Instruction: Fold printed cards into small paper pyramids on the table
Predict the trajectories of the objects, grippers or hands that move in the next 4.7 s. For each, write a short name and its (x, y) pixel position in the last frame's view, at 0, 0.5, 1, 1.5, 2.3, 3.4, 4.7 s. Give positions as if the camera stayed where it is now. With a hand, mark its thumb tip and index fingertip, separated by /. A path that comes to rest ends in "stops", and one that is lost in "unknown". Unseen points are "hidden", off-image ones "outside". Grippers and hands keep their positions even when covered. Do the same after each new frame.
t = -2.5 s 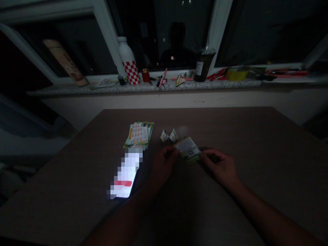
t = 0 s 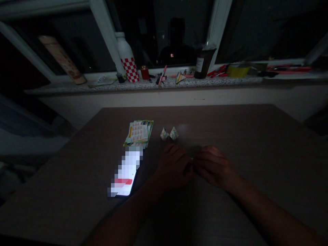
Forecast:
green and white printed card: (192, 159) (192, 160) (193, 157) (194, 155) (194, 165) (196, 157) (200, 165)
left hand: (190, 164)/(189, 165) (187, 162)/(186, 163) (178, 157)/(177, 158) (181, 157)/(180, 153) (189, 167)/(188, 168) (179, 158)/(178, 159) (193, 174)/(196, 170)
right hand: (197, 167)/(192, 166) (199, 166)/(195, 165) (208, 162)/(205, 161) (212, 160)/(209, 158) (201, 167)/(200, 168) (211, 154)/(209, 146) (196, 177)/(194, 152)

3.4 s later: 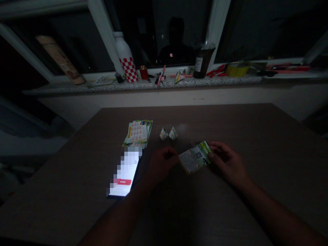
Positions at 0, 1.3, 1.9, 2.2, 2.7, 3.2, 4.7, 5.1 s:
green and white printed card: (195, 157) (198, 165) (201, 164) (199, 178) (196, 168) (196, 170) (197, 165) (198, 165)
left hand: (178, 158)/(177, 159) (192, 174)/(194, 170) (194, 172)/(190, 153) (193, 169)/(194, 164) (186, 162)/(185, 162) (186, 163)/(189, 162) (192, 167)/(187, 155) (190, 164)/(189, 163)
right hand: (209, 154)/(208, 146) (195, 177)/(193, 152) (201, 174)/(195, 158) (200, 184)/(188, 176) (219, 167)/(194, 168) (197, 164)/(194, 161) (202, 165)/(199, 161) (202, 164)/(200, 160)

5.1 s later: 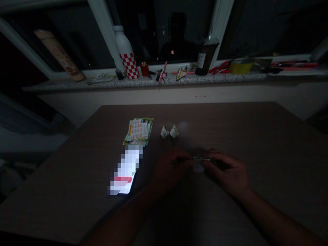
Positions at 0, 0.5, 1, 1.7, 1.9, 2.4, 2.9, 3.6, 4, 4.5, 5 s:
right hand: (203, 163)/(202, 158) (203, 164)/(203, 160) (205, 165)/(203, 163) (208, 164)/(207, 164) (209, 165)/(208, 166) (208, 165)/(206, 165) (207, 165)/(205, 164) (206, 164)/(204, 163) (206, 164)/(203, 161) (205, 164)/(201, 159) (206, 164)/(203, 165)

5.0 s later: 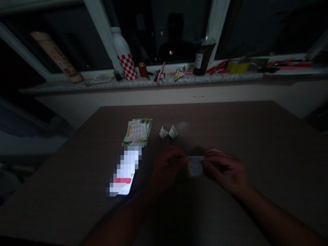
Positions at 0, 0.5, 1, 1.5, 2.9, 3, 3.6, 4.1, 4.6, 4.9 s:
green and white printed card: (195, 165) (194, 165) (193, 163) (192, 160) (189, 156) (188, 156) (190, 157) (195, 162) stops
left hand: (187, 159)/(186, 160) (186, 157)/(184, 159) (185, 156)/(183, 158) (184, 154)/(182, 157) (180, 152)/(179, 153) (180, 151)/(179, 151) (181, 153)/(180, 155) (188, 162)/(188, 163) stops

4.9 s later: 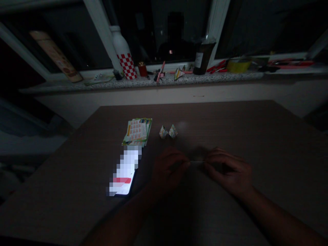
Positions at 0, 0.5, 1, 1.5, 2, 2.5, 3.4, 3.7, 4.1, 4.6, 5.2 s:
green and white printed card: (196, 163) (195, 163) (196, 167) (194, 167) (197, 165) (199, 168) (192, 158) (192, 159) (196, 159) (195, 155) (196, 153)
left hand: (189, 164)/(189, 164) (190, 166)/(191, 158) (193, 170)/(194, 171) (181, 159)/(183, 160) (192, 166)/(194, 167) (198, 173)/(200, 171) (181, 152)/(181, 153) (184, 156)/(179, 144) (192, 171)/(193, 156) (188, 157)/(192, 164) (187, 153)/(194, 156)
right hand: (207, 164)/(206, 166) (202, 167)/(201, 167) (198, 173)/(197, 175) (202, 171)/(199, 171) (203, 168)/(201, 167) (202, 172)/(201, 174) (204, 160)/(204, 156) (201, 156)/(200, 154) (204, 153)/(202, 149) (205, 153)/(201, 155) (203, 153)/(202, 152)

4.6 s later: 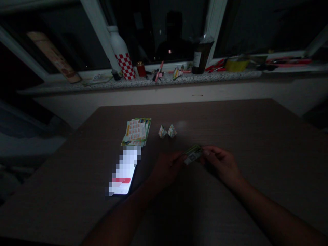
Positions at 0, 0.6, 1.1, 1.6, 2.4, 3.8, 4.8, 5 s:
left hand: (186, 156)/(190, 163) (185, 152)/(192, 155) (184, 153)/(186, 154) (184, 153)/(186, 151) (190, 169)/(192, 152) (181, 173)/(186, 172) (184, 161)/(182, 161) (184, 161)/(182, 160)
right hand: (203, 152)/(199, 154) (201, 153)/(200, 151) (201, 152)/(200, 150) (201, 152)/(200, 148) (192, 166)/(192, 145) (195, 166)/(189, 160) (193, 165)/(188, 162) (192, 166)/(189, 162)

